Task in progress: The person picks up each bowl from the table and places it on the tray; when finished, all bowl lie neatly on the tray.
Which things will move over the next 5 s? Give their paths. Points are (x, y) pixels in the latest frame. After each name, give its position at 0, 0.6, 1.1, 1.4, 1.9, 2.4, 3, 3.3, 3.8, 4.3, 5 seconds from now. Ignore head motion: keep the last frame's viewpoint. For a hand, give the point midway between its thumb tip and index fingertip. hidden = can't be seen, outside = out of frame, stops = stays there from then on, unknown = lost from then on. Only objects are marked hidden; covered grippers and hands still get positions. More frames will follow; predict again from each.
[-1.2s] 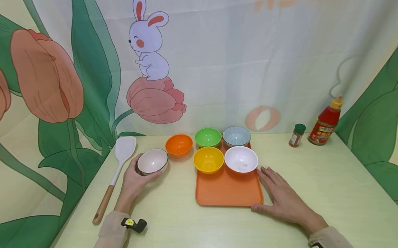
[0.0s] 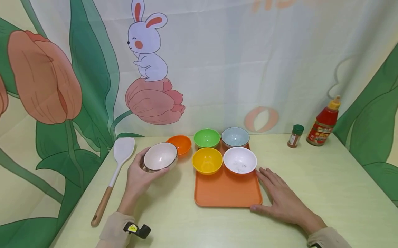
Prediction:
cream ceramic bowl with dark rim: (160, 158) (184, 158) (212, 170) (226, 177) (240, 188) (245, 190) stops
left hand: (163, 155) (184, 156) (210, 166) (222, 173) (236, 182) (240, 183) (240, 182) (234, 172) (210, 148) (182, 128) (176, 138)

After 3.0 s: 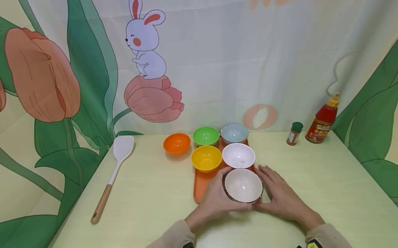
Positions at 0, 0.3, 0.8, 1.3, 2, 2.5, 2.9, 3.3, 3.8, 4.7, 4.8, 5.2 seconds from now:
orange plastic bowl: (177, 144) (177, 144) (177, 144) (177, 144) (177, 144) (176, 144) (175, 142) (176, 140) (183, 140) (202, 182) (203, 185) (204, 187)
left hand: (238, 179) (233, 170) (209, 145) (181, 126) (175, 137) (177, 141) (176, 140) (177, 137) (183, 139) (201, 175) (202, 177) (204, 180)

